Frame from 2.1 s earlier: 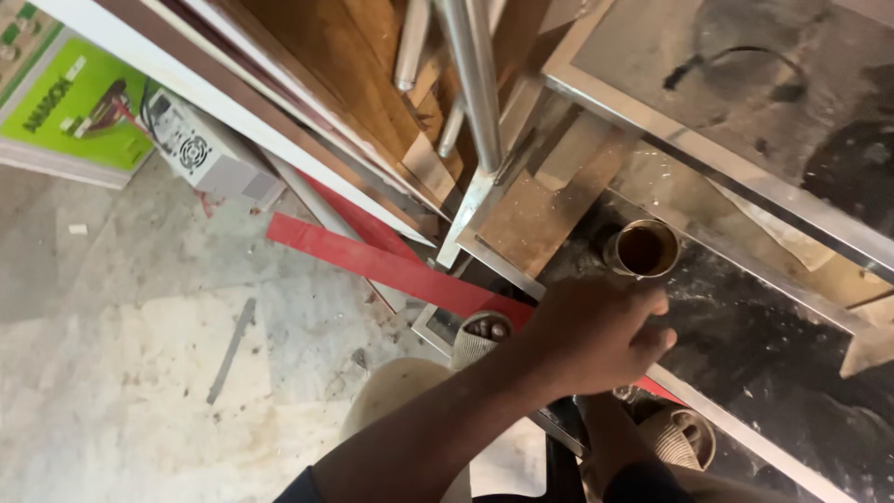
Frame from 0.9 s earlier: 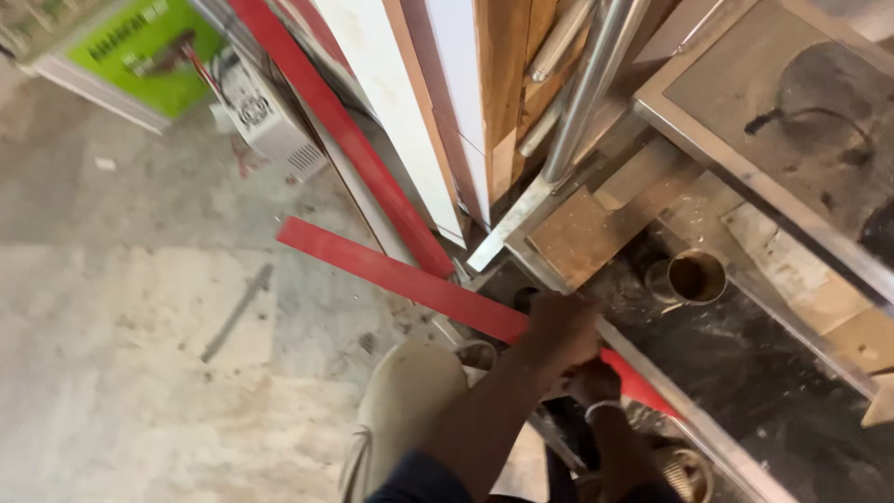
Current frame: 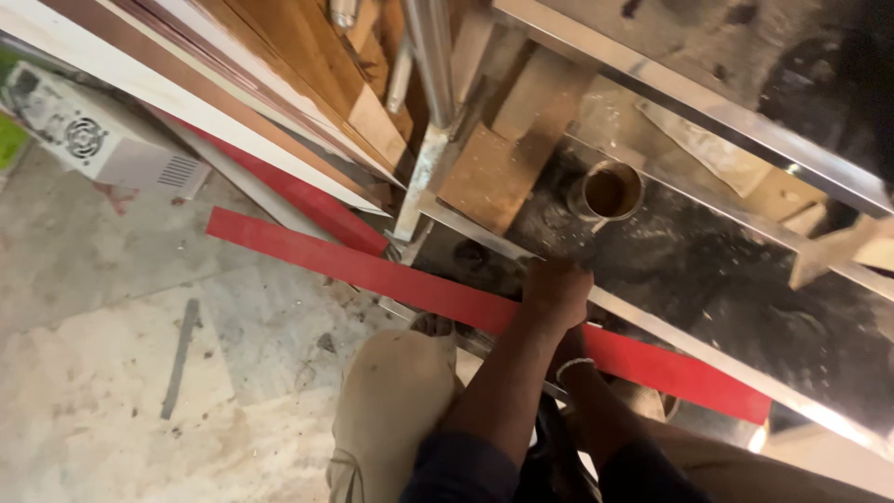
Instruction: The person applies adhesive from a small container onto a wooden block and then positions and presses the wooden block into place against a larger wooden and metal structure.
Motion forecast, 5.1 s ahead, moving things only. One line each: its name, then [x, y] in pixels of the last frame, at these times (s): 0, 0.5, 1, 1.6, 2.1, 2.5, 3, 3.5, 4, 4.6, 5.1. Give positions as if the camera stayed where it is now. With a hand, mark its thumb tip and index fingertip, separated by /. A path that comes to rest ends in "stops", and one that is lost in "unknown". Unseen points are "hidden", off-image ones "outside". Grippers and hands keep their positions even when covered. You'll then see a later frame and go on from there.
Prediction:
long red laminated strip: [489, 313] [449, 274] [510, 195] hidden outside [191, 134] stops
flat wooden plank: [514, 142] [514, 142] [514, 142] [514, 142] [514, 142] [514, 142] [514, 142] [514, 142] [510, 140] [509, 163] [525, 278]
small rectangular block (sharpening stone): [528, 95] [528, 95] [528, 95] [528, 95] [528, 95] [528, 95] [528, 95] [528, 95] [526, 102] [507, 129] [520, 281]
small flat metal blade: hidden hidden hidden hidden hidden hidden hidden hidden [725, 236] [703, 235] [603, 159]
left hand: [573, 300]/[572, 296] [696, 389]/[742, 351] [792, 238]/[798, 183] unknown
right hand: [516, 341]/[534, 305] [495, 348]/[507, 309] [425, 413]/[393, 343] [373, 291]/[329, 250] [446, 259]/[435, 206] [444, 257]/[447, 208] [470, 262]/[456, 237] [859, 195]/[742, 161] [468, 187]/[531, 163] [456, 217]/[539, 183] [504, 375]/[570, 318]

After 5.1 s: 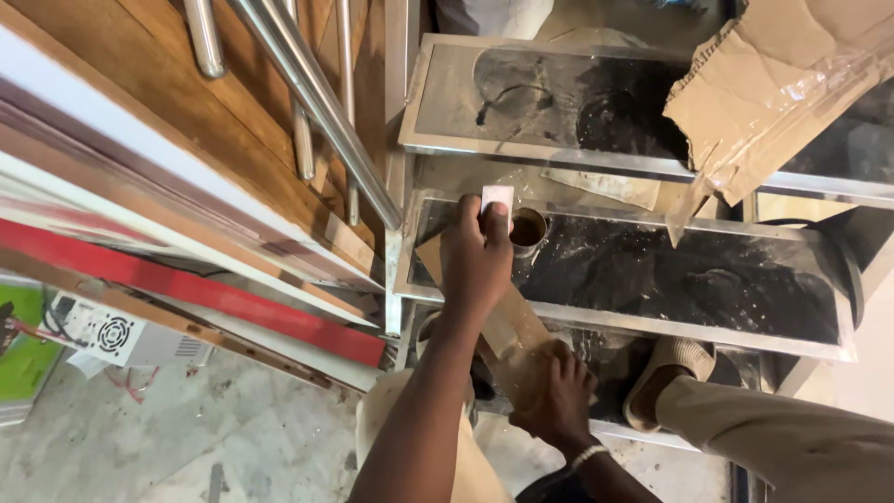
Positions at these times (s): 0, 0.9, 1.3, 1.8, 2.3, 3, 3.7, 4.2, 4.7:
flat wooden plank: [496, 319] [634, 349] [577, 242] [593, 274] stops
small rectangular block (sharpening stone): [494, 324] [626, 335] [608, 296] [585, 245] stops
small flat metal blade: [497, 205] [616, 182] [631, 185] [531, 199] [574, 172] [677, 168] [606, 178] [593, 164] [592, 182]
left hand: [501, 206]/[488, 213] [619, 181]/[620, 185] [635, 177]/[631, 181] [543, 189]/[527, 173] [585, 167]/[580, 153] [524, 246]/[495, 212] [610, 185]/[601, 160] [583, 148]/[585, 139] [569, 126]/[602, 157]
right hand: [518, 418]/[551, 345] [628, 454]/[662, 422] [565, 338]/[623, 307] [690, 269]/[715, 257] [668, 191]/[659, 172] [667, 181]/[669, 167] [588, 203]/[587, 188] [673, 153]/[667, 133] [598, 213]/[605, 194]

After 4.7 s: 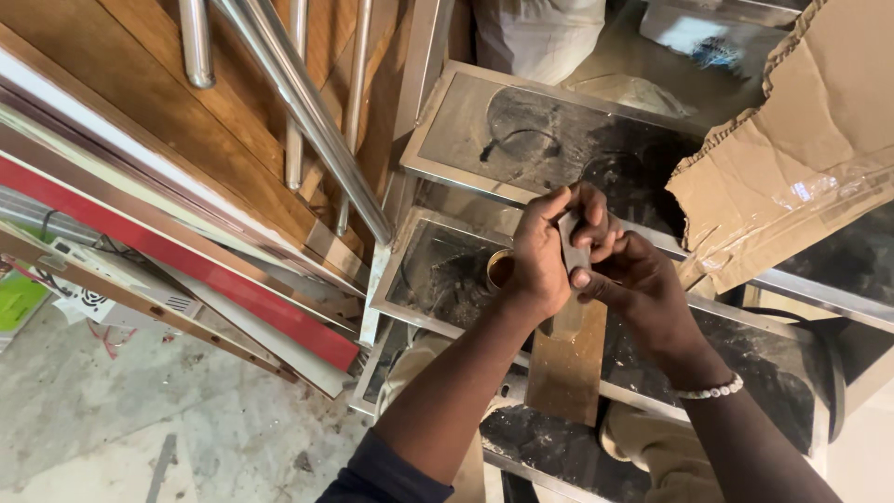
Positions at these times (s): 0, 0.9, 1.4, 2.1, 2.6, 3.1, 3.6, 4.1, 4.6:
flat wooden plank: [568, 342] [568, 342] [568, 342] [570, 329] [560, 324] [549, 328] stops
small rectangular block (sharpening stone): [567, 310] [567, 310] [567, 310] [563, 314] [549, 329] [549, 323] [549, 323] [560, 323] [572, 350]
small flat metal blade: [574, 245] [591, 281] [621, 296] [620, 346] [619, 387] [570, 287] [551, 223] [532, 217] [556, 199]
left hand: [559, 187]/[587, 223] [535, 235]/[529, 232] [565, 330]/[561, 321] [541, 411]/[519, 360] [538, 409]/[526, 388] [531, 223]/[533, 218] [543, 211]/[526, 207] [539, 185]/[535, 190] [573, 196]/[568, 199]
right hand: [577, 276]/[587, 258] [582, 304]/[591, 282] [613, 305]/[623, 295] [596, 382]/[606, 369] [607, 401]/[606, 381] [578, 284]/[581, 278] [565, 226]/[562, 228] [540, 348]/[588, 308] [599, 360]/[574, 356]

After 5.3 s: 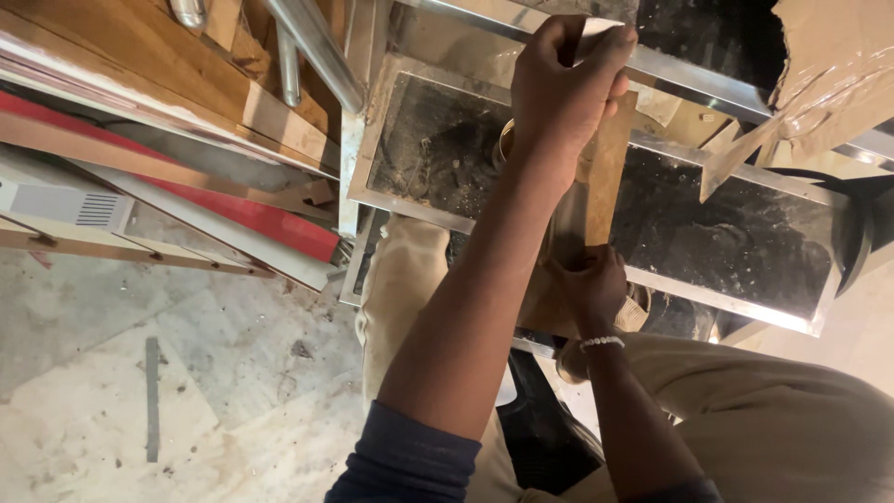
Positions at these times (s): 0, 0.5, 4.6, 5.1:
small rectangular block (sharpening stone): [570, 224] [576, 201] stops
small steel cup: [513, 142] [513, 142] [589, 157] [525, 148]
left hand: [632, 33]/[617, 41] [629, 32]/[612, 37] [578, 57]/[567, 83] unknown
right hand: [545, 261]/[585, 256] [545, 230]/[585, 231] [577, 202]/[610, 134] unknown

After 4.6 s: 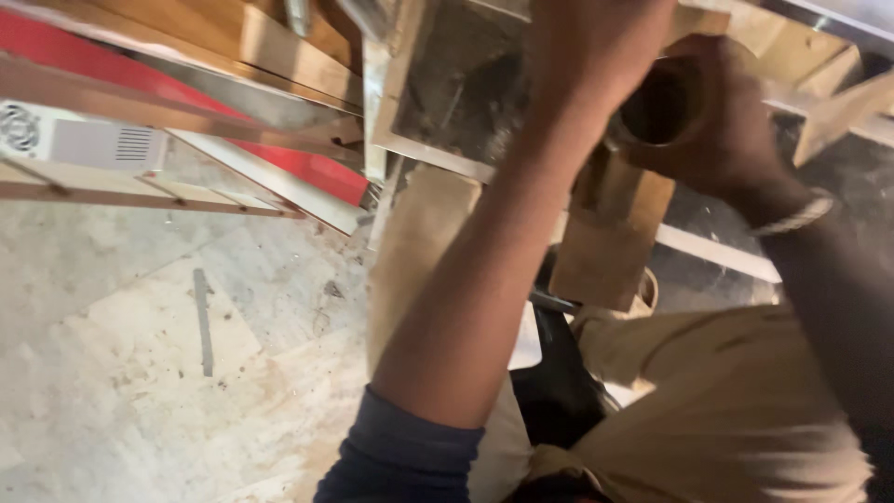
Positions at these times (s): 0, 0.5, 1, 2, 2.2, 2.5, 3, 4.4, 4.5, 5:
small flat metal blade: hidden hidden [726, 65] [645, 137] [630, 178] [628, 153] [633, 140] [624, 176] [630, 134] [623, 131]
small steel cup: [657, 105] [576, 90] [513, 78] stops

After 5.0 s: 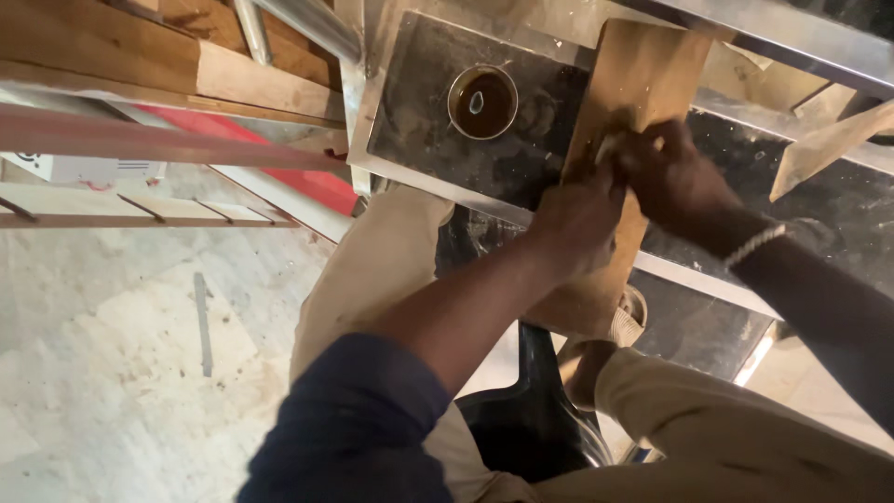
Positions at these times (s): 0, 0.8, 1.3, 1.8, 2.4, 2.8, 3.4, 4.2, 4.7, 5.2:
small flat metal blade: [608, 151] [603, 224] [607, 223] [611, 213] [607, 217] [615, 205] [605, 216] [626, 157] stops
left hand: [609, 230]/[619, 175] [604, 297]/[601, 279] [608, 305]/[607, 254] [617, 291]/[615, 261] [604, 287]/[601, 250] [611, 274]/[604, 239] [604, 279]/[615, 218] [649, 235]/[639, 155] [652, 233]/[638, 137] [660, 221]/[653, 127]
right hand: [630, 178]/[617, 158] [621, 234]/[606, 212] [627, 242]/[611, 212] [636, 238]/[611, 210] [628, 236]/[607, 218] [634, 225]/[607, 205] [632, 224]/[619, 205] [650, 177]/[638, 157] [659, 180]/[634, 153] [658, 180]/[631, 155]

